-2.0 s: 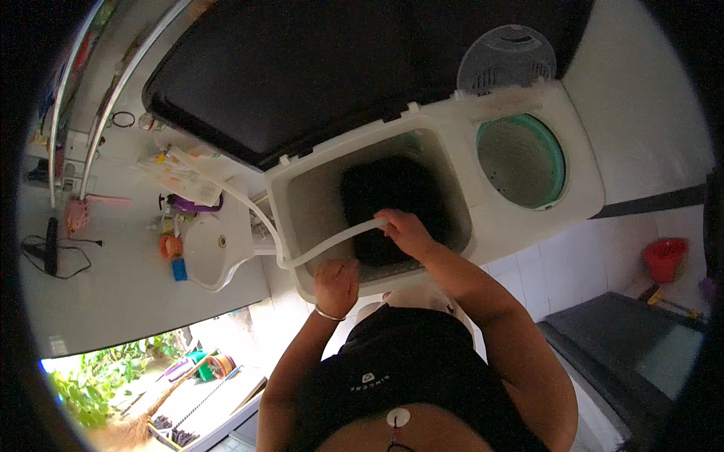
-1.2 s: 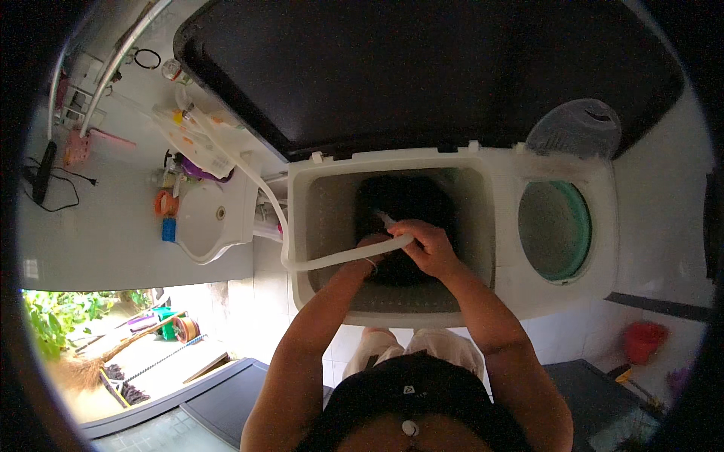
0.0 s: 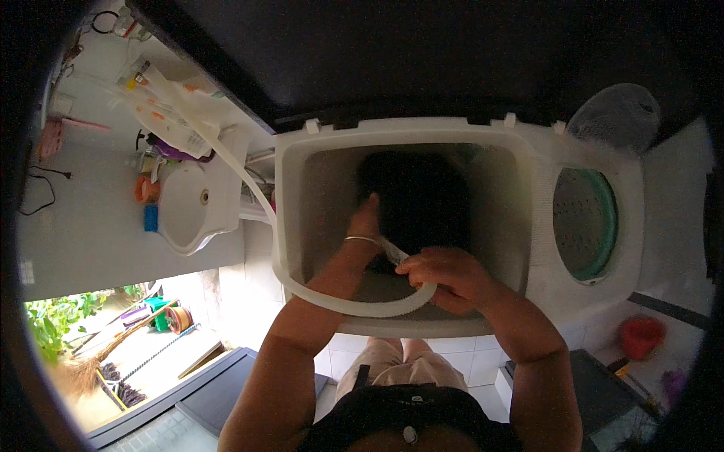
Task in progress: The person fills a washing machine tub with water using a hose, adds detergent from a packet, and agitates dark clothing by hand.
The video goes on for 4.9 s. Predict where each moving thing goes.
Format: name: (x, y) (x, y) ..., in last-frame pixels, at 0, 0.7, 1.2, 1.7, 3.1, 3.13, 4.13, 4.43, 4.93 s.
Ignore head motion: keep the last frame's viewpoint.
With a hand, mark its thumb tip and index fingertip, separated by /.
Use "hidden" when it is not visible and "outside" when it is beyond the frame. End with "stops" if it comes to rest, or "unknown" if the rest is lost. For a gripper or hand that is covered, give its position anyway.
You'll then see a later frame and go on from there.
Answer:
white corrugated water hose: (279, 262) (279, 268) (281, 267) (285, 274) (300, 269) (299, 268) (295, 260) stops
left hand: (377, 197)/(378, 200) (415, 258)/(408, 254) (419, 260)/(412, 256) (423, 261)/(416, 258) (412, 262)/(405, 257) (413, 261)/(406, 255) (401, 261)/(393, 251) (396, 250)/(387, 239) (390, 224)/(375, 213)
right hand: (424, 291)/(413, 277) (423, 281)/(413, 269) (416, 277)/(407, 266) (418, 272)/(408, 252) (415, 269)/(414, 254) (415, 268)/(414, 254) (411, 262)/(405, 257) (411, 265)/(406, 258) (408, 271)/(407, 262)

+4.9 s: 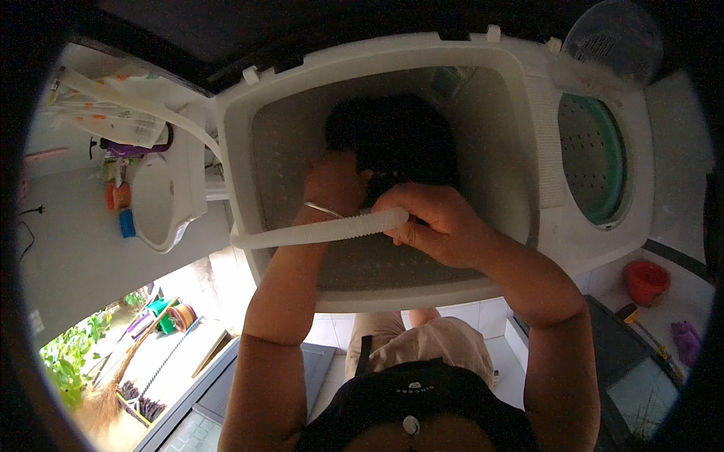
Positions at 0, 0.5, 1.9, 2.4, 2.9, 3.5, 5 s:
white corrugated water hose: (238, 238) (236, 244) (235, 246) (235, 246) (236, 247) (235, 248) (240, 257)
left hand: (365, 176)/(346, 166) (360, 171)/(344, 166) (389, 215)/(380, 197) (383, 217)/(378, 199) (387, 218)/(381, 197) stops
right hand: (386, 231)/(384, 220) (397, 241)/(374, 230) (405, 231)/(391, 215) (401, 235)/(388, 219) (398, 234)/(385, 220) (399, 232)/(388, 219) (386, 262)/(373, 253)

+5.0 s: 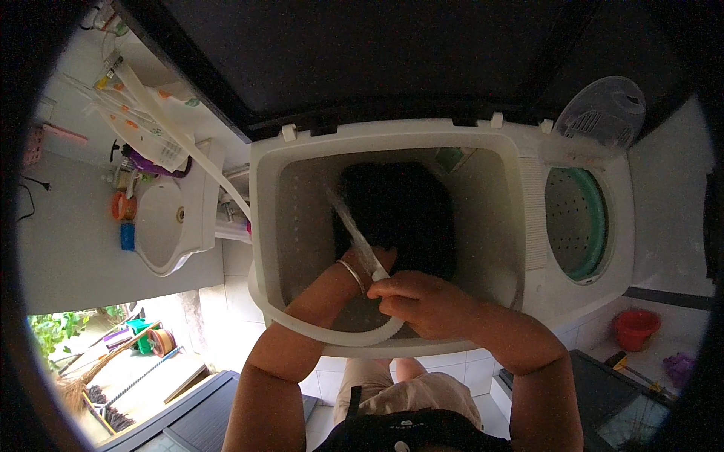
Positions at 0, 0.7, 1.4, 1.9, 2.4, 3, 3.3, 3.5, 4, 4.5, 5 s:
white corrugated water hose: (259, 296) (259, 296) (258, 298) (259, 294) (256, 285) (256, 271) (261, 267) (263, 268) (260, 270) (259, 295) (259, 296)
left hand: (389, 280)/(387, 258) (390, 282)/(384, 257) (390, 288)/(380, 267) (394, 288)/(383, 266) (390, 286)/(388, 265) (392, 262)/(398, 247) (388, 266)/(390, 257) (378, 272)/(378, 260) (367, 241)/(355, 219) (367, 238)/(356, 225) (363, 232)/(349, 217)
right hand: (390, 314)/(380, 305) (392, 326)/(381, 317) (397, 310)/(386, 303) (411, 294)/(406, 281) (423, 274)/(426, 269) (416, 245)/(413, 240) (408, 257)/(404, 252) (408, 262)/(405, 258) (402, 288)/(392, 275) (392, 328)/(379, 321) (395, 342)/(383, 329)

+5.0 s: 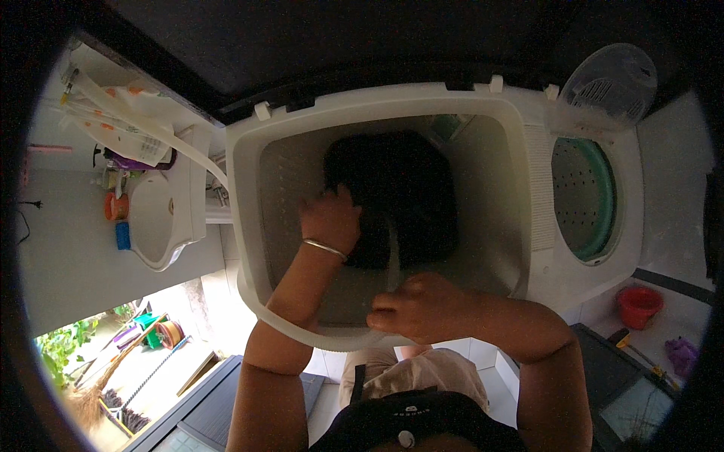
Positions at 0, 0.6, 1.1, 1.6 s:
left hand: (355, 210)/(339, 195) (358, 212)/(343, 192) (361, 216)/(345, 201) (369, 244)/(353, 230)

